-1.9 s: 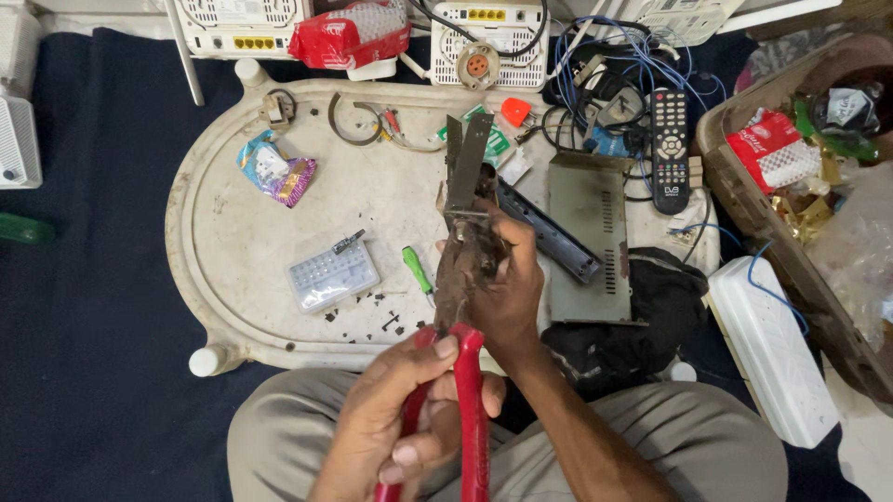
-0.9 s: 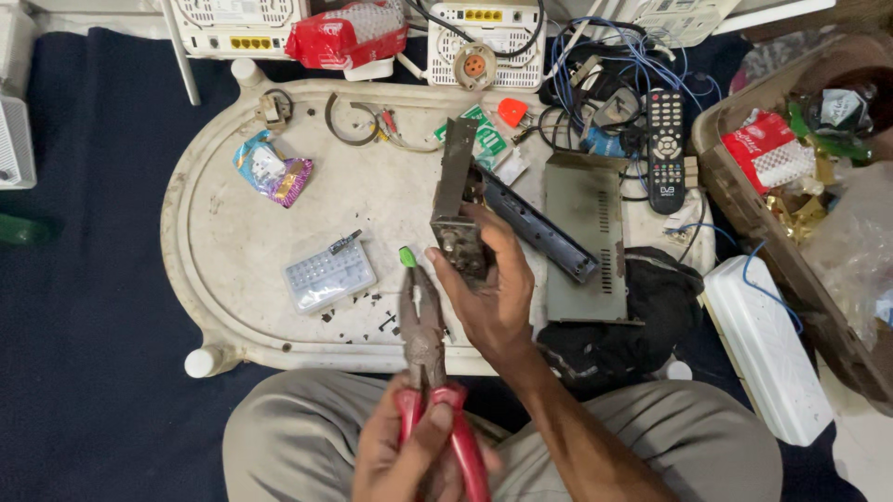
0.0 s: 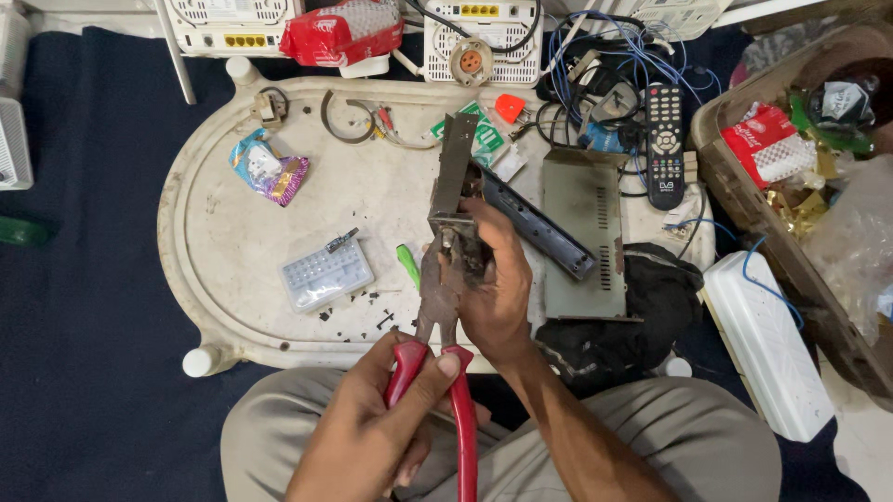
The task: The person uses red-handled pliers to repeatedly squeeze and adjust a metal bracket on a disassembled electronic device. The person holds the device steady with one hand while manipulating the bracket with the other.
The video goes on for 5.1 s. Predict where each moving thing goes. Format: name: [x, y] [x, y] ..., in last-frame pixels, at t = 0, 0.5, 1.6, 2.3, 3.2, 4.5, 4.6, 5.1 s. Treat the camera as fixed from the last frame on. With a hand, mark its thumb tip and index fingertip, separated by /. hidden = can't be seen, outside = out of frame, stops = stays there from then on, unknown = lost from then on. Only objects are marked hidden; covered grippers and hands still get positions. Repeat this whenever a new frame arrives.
red-handled pliers: [434, 351] [424, 346] [455, 375] [421, 345] [463, 340] [438, 331] [436, 328] [446, 326]
metal device chassis with bracket: [456, 199] [461, 203] [458, 197] [463, 198] [466, 194] [469, 190] [469, 189] [475, 184]
left hand: [454, 353]/[449, 367] [446, 348]/[429, 375] [475, 383]/[469, 394] [445, 355]/[425, 386] [436, 341]/[476, 367] [460, 337]/[452, 365] [462, 333]/[443, 368] [454, 326]/[457, 357]
right hand: [439, 257]/[462, 214] [439, 258]/[468, 220] [440, 254]/[459, 216] [442, 257]/[469, 211] [437, 246]/[476, 207] [459, 245]/[476, 203] [457, 247]/[478, 202] [459, 244]/[483, 197]

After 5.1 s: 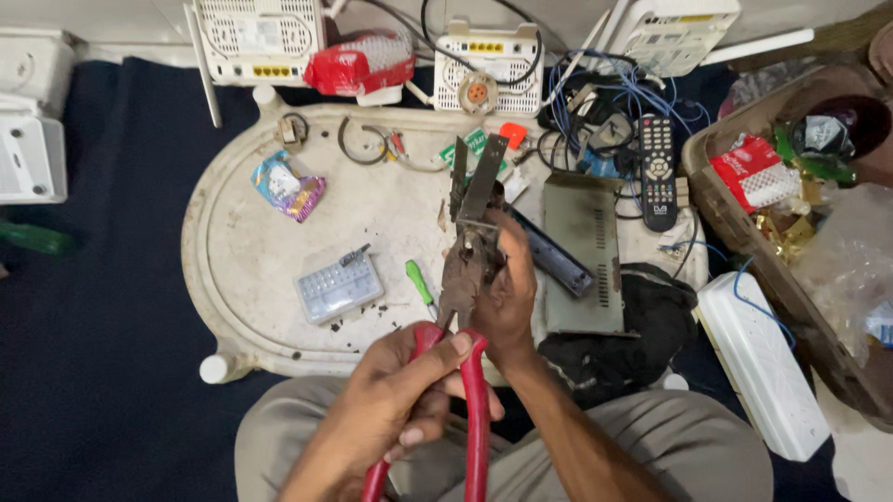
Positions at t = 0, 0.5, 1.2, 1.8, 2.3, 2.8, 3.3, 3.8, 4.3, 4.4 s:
red-handled pliers: [449, 339] [495, 332] [450, 346] [435, 341] [429, 328] [446, 341] [451, 361] [431, 340] [414, 338] [419, 337]
left hand: [456, 338]/[459, 369] [464, 338]/[519, 366] [465, 364]/[441, 386] [455, 345]/[415, 365] [455, 336]/[420, 370] [418, 340]/[463, 343] [465, 360]/[473, 379] [458, 341]/[417, 362] [428, 343]/[390, 352] [439, 339]/[400, 355]
right hand: [462, 265]/[484, 221] [460, 250]/[508, 219] [451, 258]/[475, 213] [455, 268]/[476, 223] [457, 263]/[483, 223] [444, 260]/[476, 221] [445, 261]/[470, 222] [453, 265]/[476, 216] stops

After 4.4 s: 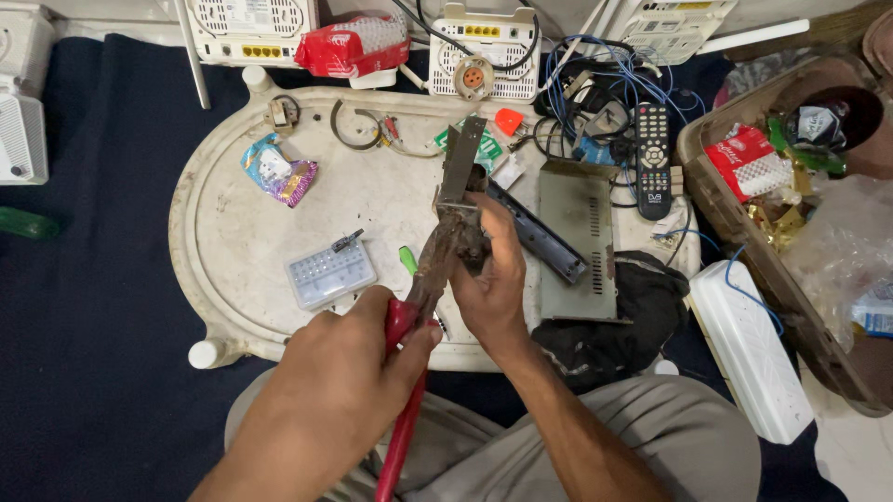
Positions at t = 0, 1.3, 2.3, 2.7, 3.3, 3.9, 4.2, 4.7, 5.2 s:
red-handled pliers: [412, 323] [434, 288] [459, 274] [454, 269] [446, 258] [470, 256] [499, 246] [471, 291] [444, 266]
metal device chassis with bracket: [463, 195] [473, 182] [483, 157] [483, 158] [484, 162] [486, 151] [490, 148] [483, 153] [476, 161]
left hand: [432, 325]/[391, 342] [449, 269]/[445, 317] [484, 273]/[466, 298] [481, 277]/[448, 305] [462, 270]/[418, 278] [490, 240]/[486, 297] [458, 225]/[515, 236] [500, 288]/[474, 313] [464, 272]/[422, 274]
right hand: [444, 251]/[467, 199] [458, 239]/[480, 185] [462, 204]/[497, 147] [469, 207]/[494, 153] [462, 204]/[490, 156] [460, 211]/[496, 152] [461, 195]/[502, 153] [463, 196]/[486, 152] [454, 206]/[483, 152]

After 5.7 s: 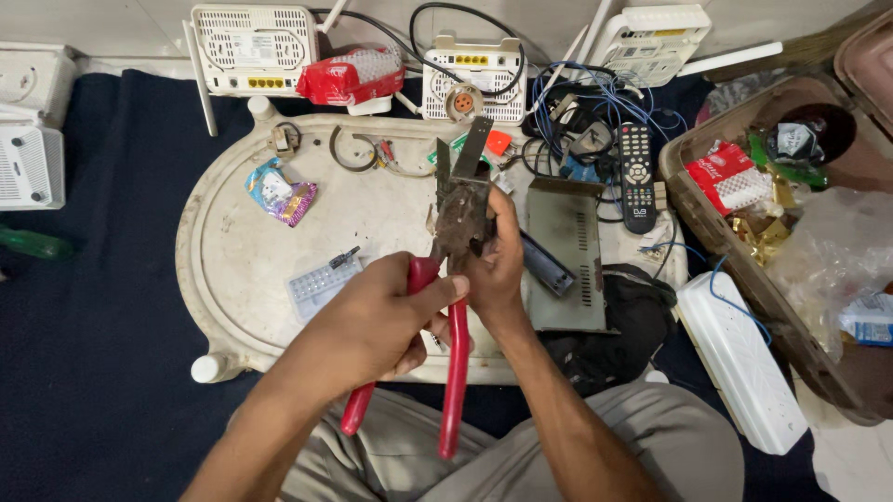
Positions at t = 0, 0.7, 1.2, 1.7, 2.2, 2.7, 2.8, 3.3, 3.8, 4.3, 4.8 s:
red-handled pliers: [437, 282] [470, 289] [439, 305] [421, 287] [425, 282] [450, 278] [462, 265] [466, 218] [477, 172] [469, 204] [491, 207]
metal device chassis with bracket: [465, 188] [469, 187] [467, 191] [463, 194] [467, 198] [476, 184] [479, 178] [500, 157] [506, 146] [472, 156] [469, 153]
left hand: [462, 279]/[439, 310] [439, 278]/[481, 286] [456, 310]/[419, 319] [437, 294]/[398, 296] [443, 281]/[413, 287] [453, 255]/[461, 297] [459, 243]/[471, 279] [482, 208]/[473, 223] [487, 159]/[479, 172] [478, 202]/[480, 206] [491, 230]/[484, 222]
right hand: [452, 232]/[470, 184] [448, 230]/[482, 184] [448, 231]/[471, 185] [442, 234]/[467, 183] [449, 232]/[477, 185] [448, 241]/[489, 180] [452, 236]/[492, 176] [479, 173]/[509, 125] [487, 160]/[513, 111] [495, 165]/[495, 141] [484, 182]/[490, 159]

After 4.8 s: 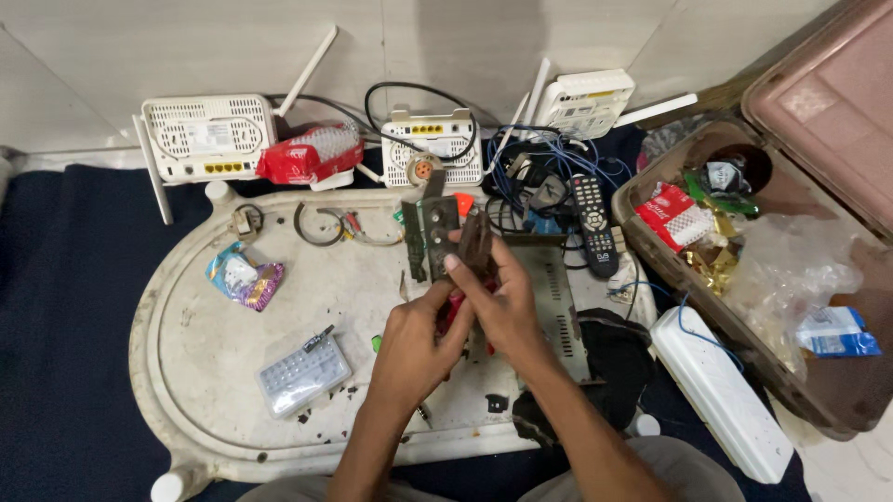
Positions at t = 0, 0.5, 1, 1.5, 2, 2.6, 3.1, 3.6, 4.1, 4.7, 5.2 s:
red-handled pliers: [462, 286] [469, 293] [486, 293] [484, 315] [481, 293] [478, 280] [463, 288] [456, 313] [468, 309] [461, 311] [457, 317]
metal device chassis with bracket: [434, 237] [436, 245] [420, 254] [412, 241] [397, 251] [398, 252] [399, 253] [401, 250] [410, 246] [405, 236] [409, 234]
left hand: [465, 309]/[457, 299] [447, 297]/[431, 264] [454, 300]/[409, 257] [449, 304]/[396, 260] [424, 298]/[374, 259] [425, 300]/[377, 262] [426, 299]/[376, 261] [429, 305]/[378, 261] [437, 307]/[388, 266] stops
right hand: [452, 265]/[455, 240] [462, 270]/[460, 244] [472, 269]/[477, 231] [486, 286]/[458, 260] [477, 282]/[459, 270] [462, 306]/[476, 272] [461, 327]/[456, 293] [470, 336]/[436, 310] [505, 289]/[453, 303] [501, 290]/[466, 313] [492, 293]/[464, 324]

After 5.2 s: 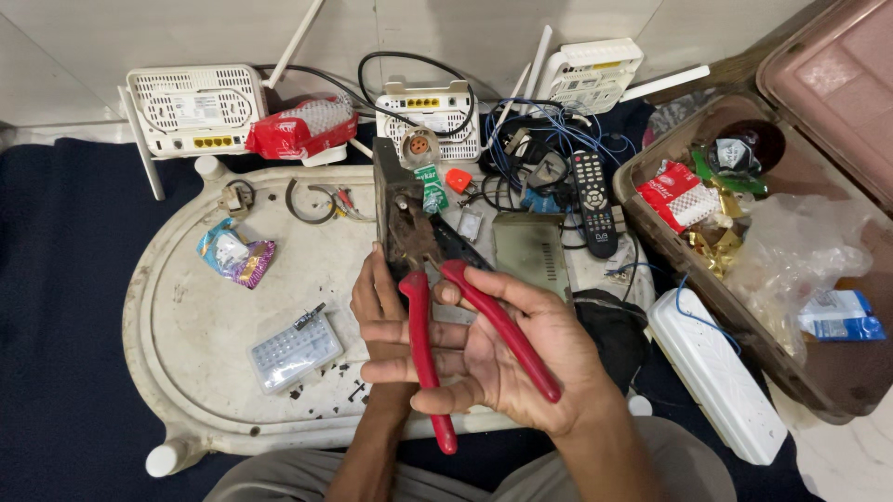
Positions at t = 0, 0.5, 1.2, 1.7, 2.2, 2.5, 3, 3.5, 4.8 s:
red-handled pliers: [441, 293] [439, 294] [444, 300] [440, 302] [432, 308] [430, 305] [410, 318] [431, 304] [436, 333]
metal device chassis with bracket: [398, 209] [401, 209] [397, 211] [398, 210] [386, 215] [380, 212] [380, 215] [385, 207] [384, 221]
left hand: [424, 288]/[379, 247] [432, 291]/[380, 255] [426, 318]/[380, 257] [415, 291]/[376, 253] [412, 290]/[366, 257] [412, 289]/[363, 259] [439, 349]/[417, 301] [414, 297]/[368, 253] [399, 292]/[367, 261]
right hand: [478, 269]/[448, 299] [480, 272]/[446, 300] [474, 271]/[460, 312] [459, 283]/[425, 313] [460, 282]/[456, 323] [464, 275]/[468, 320] [444, 290]/[443, 338] [455, 273]/[457, 320] [458, 301]/[469, 348]

